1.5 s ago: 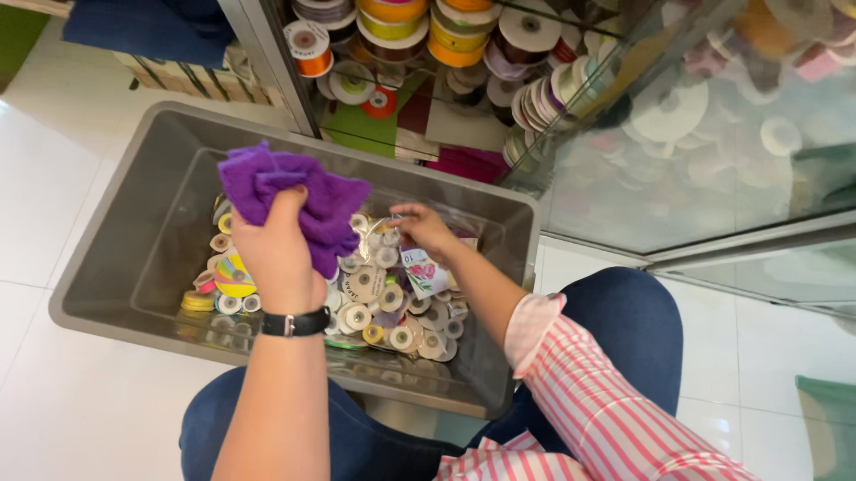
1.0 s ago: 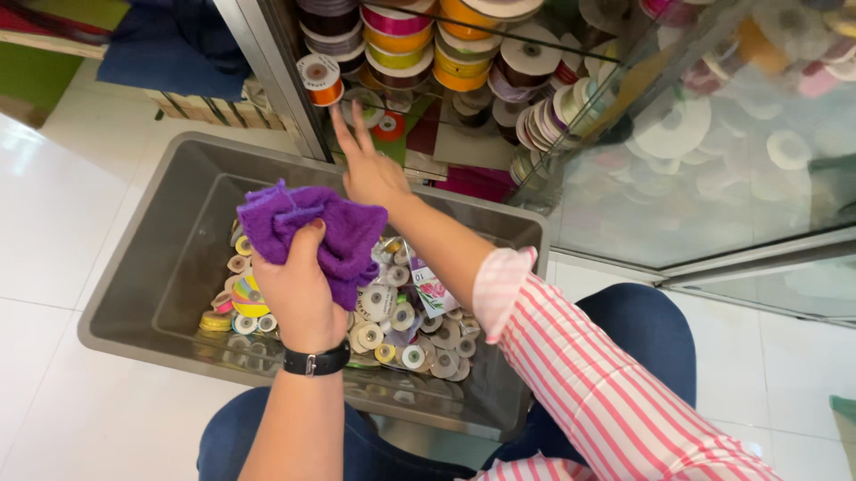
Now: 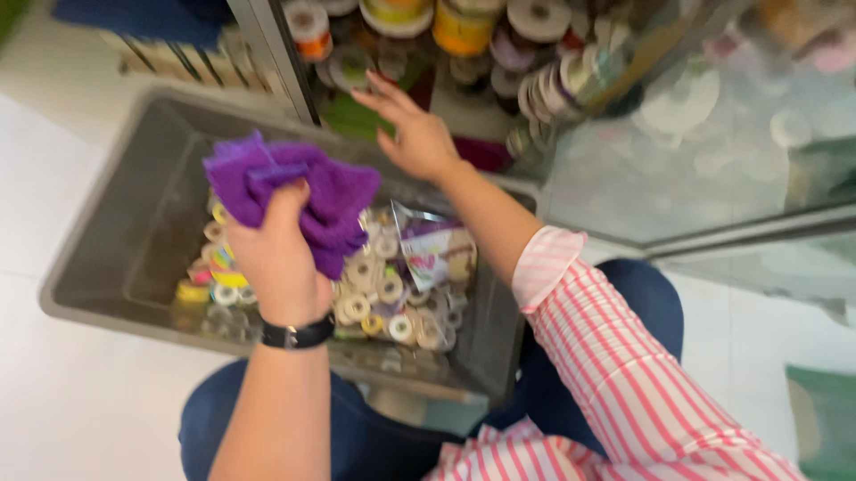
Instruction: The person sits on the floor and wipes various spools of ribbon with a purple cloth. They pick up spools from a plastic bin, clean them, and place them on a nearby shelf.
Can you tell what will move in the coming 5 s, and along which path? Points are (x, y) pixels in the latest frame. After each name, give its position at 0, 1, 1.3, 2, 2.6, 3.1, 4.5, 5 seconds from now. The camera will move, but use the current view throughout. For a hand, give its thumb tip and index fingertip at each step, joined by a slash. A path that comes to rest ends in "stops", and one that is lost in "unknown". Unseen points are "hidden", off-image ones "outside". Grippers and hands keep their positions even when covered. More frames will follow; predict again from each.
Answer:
purple cloth: (297, 194) (336, 187) (331, 177) (398, 260) (391, 260) (393, 271) (389, 267) (407, 270)
lavender ribbon spool: (391, 293) (384, 291) (382, 290) (450, 199) (439, 214) (443, 200) (435, 211) (460, 214)
left hand: (303, 194)/(283, 180) (342, 185)/(321, 168) (332, 183)/(314, 157) (415, 217)/(407, 185) (397, 209)/(393, 205) (395, 212)/(388, 209) (393, 206)/(387, 179) (443, 256)/(438, 197)
right hand: (381, 140)/(348, 97) (394, 307)/(382, 292) (380, 313)/(375, 284) (430, 234)/(427, 174) (422, 268)/(422, 192) (422, 245)/(431, 187) (430, 253)/(425, 200) (446, 264)/(440, 194)

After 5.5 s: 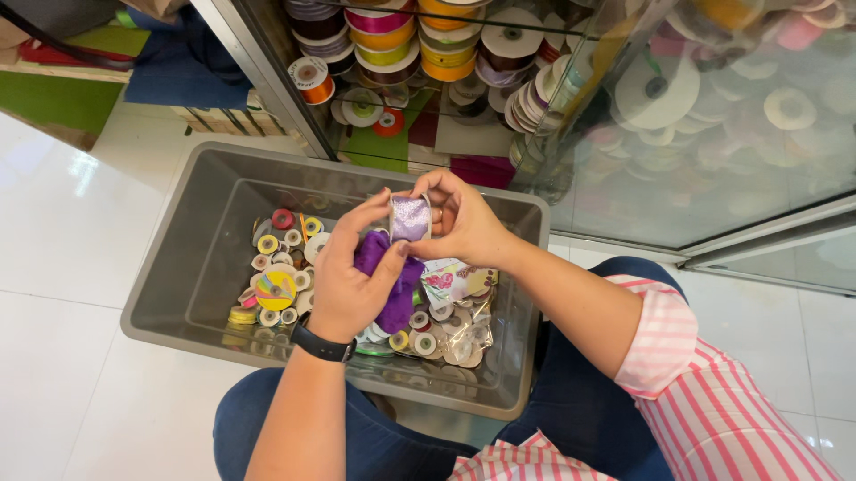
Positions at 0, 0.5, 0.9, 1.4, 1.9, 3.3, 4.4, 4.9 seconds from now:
purple cloth: (391, 277) (390, 276) (388, 275) (370, 262) (342, 256) (369, 235) (346, 227) (325, 214)
lavender ribbon spool: (411, 218) (399, 210) (403, 207) (310, 58) (303, 60) stops
clear plastic bag with printed label: (456, 281) (456, 281) (456, 281) (456, 281) (456, 281) (456, 281) (463, 268) (442, 263)
left hand: (397, 247)/(387, 213) (393, 234)/(367, 200) (389, 232)/(364, 205) (358, 227)/(324, 202) (318, 218)/(291, 198) (379, 246)/(364, 204) (364, 234)/(329, 191) (347, 222)/(309, 196)
right hand: (407, 260)/(415, 201) (403, 258)/(409, 187) (417, 206)/(416, 183) (307, 50)/(325, 65) (310, 75)/(321, 70) (424, 324)/(419, 316) (436, 314)/(436, 317) (412, 316)/(402, 287)

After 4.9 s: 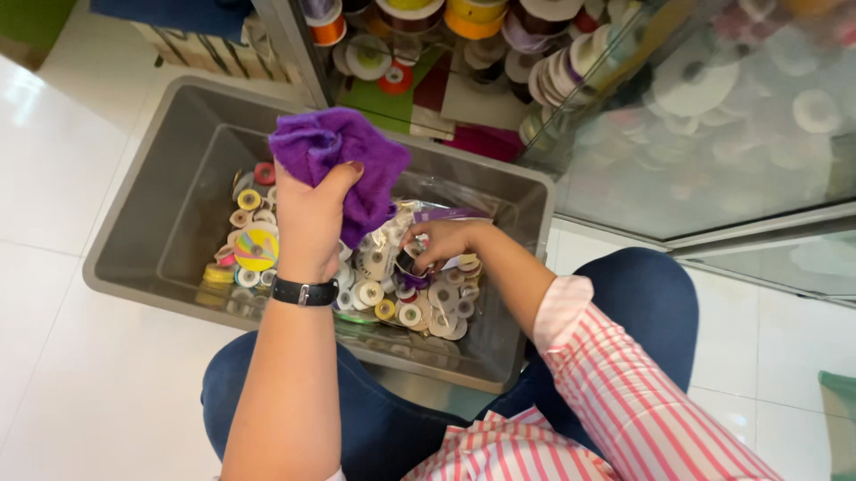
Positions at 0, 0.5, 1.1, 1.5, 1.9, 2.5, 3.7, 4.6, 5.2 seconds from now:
purple cloth: (342, 163) (451, 199) (440, 201) (440, 212) (443, 214) (436, 203) (436, 227) (386, 179) (390, 185)
dark ribbon spool with white sides: (411, 259) (431, 230) (463, 181) (460, 183) (453, 183) (460, 185) outside hidden hidden
clear plastic bag with printed label: (448, 230) (467, 253) (467, 253) (467, 253) (467, 253) (467, 253) (467, 253) (437, 239) (442, 225)
left hand: (366, 174)/(327, 142) (451, 219)/(456, 184) (445, 204)/(440, 185) (443, 213)/(444, 190) (447, 230)/(455, 206) (438, 220)/(444, 197) (424, 245)/(424, 222) (377, 205)/(376, 183) (386, 207)/(382, 180)
right hand: (412, 282)/(401, 251) (453, 167)/(434, 183) (456, 163)/(437, 172) (420, 225)/(434, 156) (427, 226)/(432, 166) (428, 231)/(435, 171) (338, 22)/outside (436, 233)/(431, 226) (418, 301)/(403, 270)

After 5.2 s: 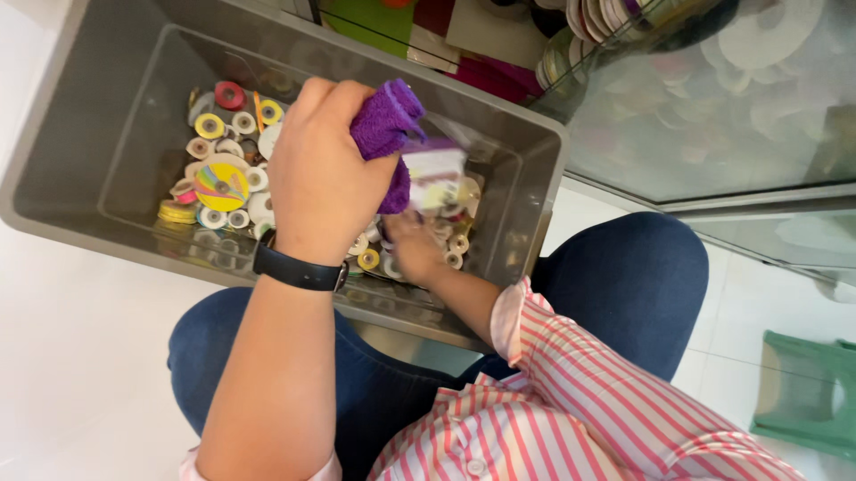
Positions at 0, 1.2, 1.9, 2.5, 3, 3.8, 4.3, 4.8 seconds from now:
purple cloth: (388, 131) (500, 217) (381, 138) (400, 147) (373, 111) (463, 163) (428, 160) (458, 180)
dark ribbon spool with white sides: hidden (417, 150) (422, 161) (415, 150) (407, 139) (495, 120) (506, 117) (489, 142)
clear plastic bag with printed label: (435, 176) (257, 130) (280, 116) stops
left hand: (382, 158)/(379, 123) (483, 232)/(493, 203) (392, 149)/(384, 104) (403, 162)/(402, 117) (378, 126)/(365, 96) (464, 176)/(473, 144) (435, 159)/(435, 140) (461, 185)/(469, 160)
right hand: (402, 257)/(386, 223) (300, 216)/(266, 173) (412, 176)/(417, 160) (415, 196)/(419, 178) (397, 123)/(380, 130) (464, 95)/(437, 106) (442, 162)/(480, 45) (435, 182)/(443, 92)

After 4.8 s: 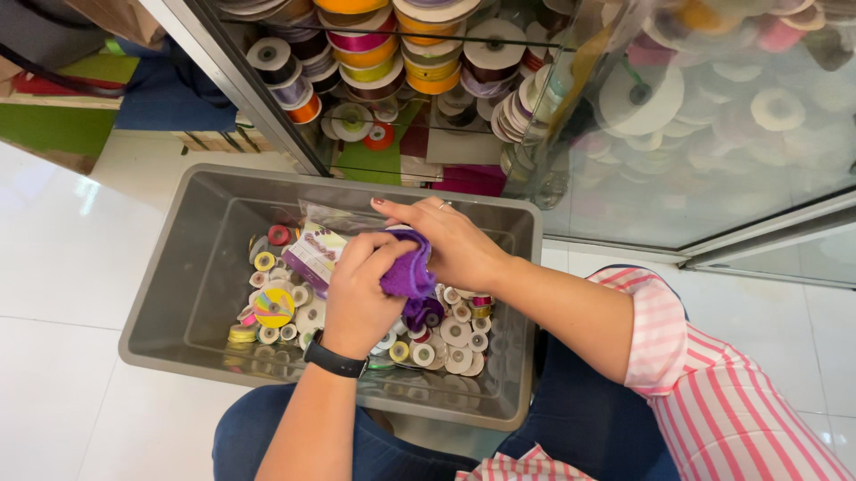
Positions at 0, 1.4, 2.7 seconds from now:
purple cloth: (408, 269) (389, 260) (339, 238)
dark ribbon spool with white sides: (405, 239) (406, 241) (261, 38)
left hand: (414, 272)/(411, 253) (398, 272)/(397, 247) (340, 251)/(338, 232)
right hand: (397, 273)/(380, 211) (404, 274)/(382, 211) (292, 101)/(295, 57)

